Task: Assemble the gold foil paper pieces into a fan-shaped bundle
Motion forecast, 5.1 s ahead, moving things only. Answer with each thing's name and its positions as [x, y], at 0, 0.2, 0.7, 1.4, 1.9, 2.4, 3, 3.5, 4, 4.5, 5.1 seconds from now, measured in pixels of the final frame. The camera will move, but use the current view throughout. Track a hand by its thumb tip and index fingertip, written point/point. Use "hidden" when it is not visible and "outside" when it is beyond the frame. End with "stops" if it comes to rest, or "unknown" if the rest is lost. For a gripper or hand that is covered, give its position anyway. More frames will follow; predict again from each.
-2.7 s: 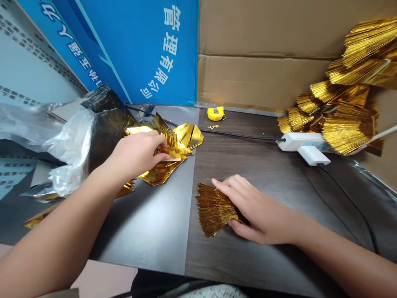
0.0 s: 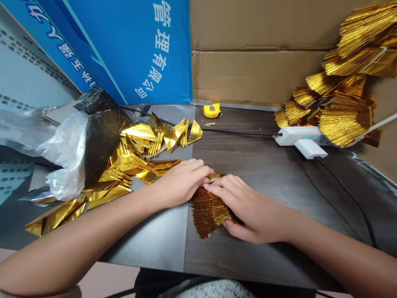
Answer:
fan-shaped gold foil bundle: [212, 210] [211, 211] [210, 209] [211, 206] [212, 203] [212, 201] [210, 205] stops
stack of folded gold foil triangles: [174, 134] [174, 134] [174, 134] [174, 134] [174, 134] [174, 134] [174, 134] [172, 135] [179, 112] [188, 150] [181, 122]
left hand: [206, 177]/[208, 179] [210, 184]/[211, 181] [204, 177]/[206, 181] [207, 181]/[205, 184] [220, 209]/[210, 184] [219, 217]/[207, 188] [171, 132]/[178, 128] [165, 136]/[170, 131] [178, 113]/[175, 114] [185, 153]/[181, 150] [178, 129]/[170, 130]
right hand: [225, 218]/[203, 193] [227, 218]/[204, 194] [227, 216]/[206, 191] [224, 214]/[206, 174] [221, 214]/[209, 169] [221, 212]/[207, 169] [224, 211]/[205, 176] stops

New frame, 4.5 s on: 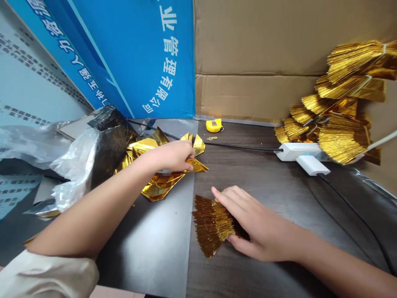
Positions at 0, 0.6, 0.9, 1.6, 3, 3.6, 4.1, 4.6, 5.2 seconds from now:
stack of folded gold foil triangles: [192, 165] [186, 138] [187, 154] [176, 123] [186, 141] [185, 146] [185, 144] [187, 144] [194, 147]
single folded gold foil piece: [198, 145] [198, 145] [198, 145] [198, 145] [198, 145] [198, 145] [198, 145] [198, 145] [209, 150]
left hand: [189, 167]/[185, 164] [183, 144]/[175, 145] [181, 159]/[178, 158] [179, 120]/[177, 123] [183, 130]/[183, 133] [180, 153]/[180, 149] [182, 149]/[186, 131] [185, 149]/[184, 142] [192, 152]/[192, 145]

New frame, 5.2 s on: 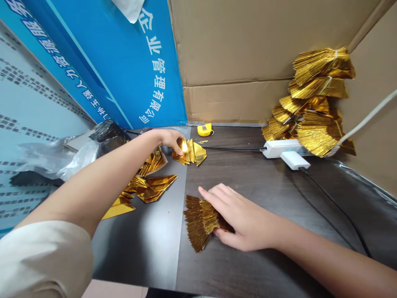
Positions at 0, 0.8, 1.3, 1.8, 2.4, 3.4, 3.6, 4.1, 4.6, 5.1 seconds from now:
stack of folded gold foil triangles: [185, 151] [189, 149] [187, 140] [197, 176] [197, 180] [210, 182] [209, 183] [208, 183] [209, 187] [207, 187]
single folded gold foil piece: [199, 153] [207, 153] [209, 151] stops
left hand: [183, 156]/[185, 150] [187, 153]/[190, 148] [186, 145]/[184, 140] [192, 176]/[198, 179] [191, 179]/[200, 181] [200, 186]/[214, 176] [198, 185]/[215, 172] [198, 186]/[213, 175] [203, 206]/[212, 177] [203, 217]/[212, 168]
right hand: [217, 228]/[196, 192] [217, 227]/[197, 192] [218, 227]/[197, 193] [218, 226]/[201, 204] [217, 226]/[199, 203] [216, 226]/[198, 202] [215, 227]/[197, 199] [216, 226]/[199, 201] [215, 225]/[202, 197] [215, 225]/[203, 198]

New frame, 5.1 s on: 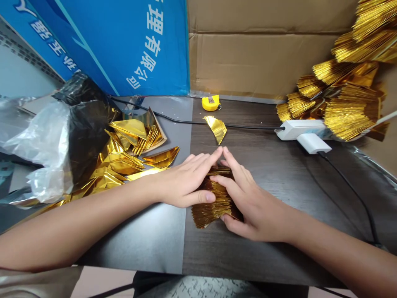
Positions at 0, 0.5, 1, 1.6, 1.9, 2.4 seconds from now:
left hand: [216, 205]/[227, 148] [219, 195]/[216, 153] [225, 205]/[212, 171] [206, 177]/[212, 168] [208, 173]/[213, 171] [210, 172]/[214, 173]

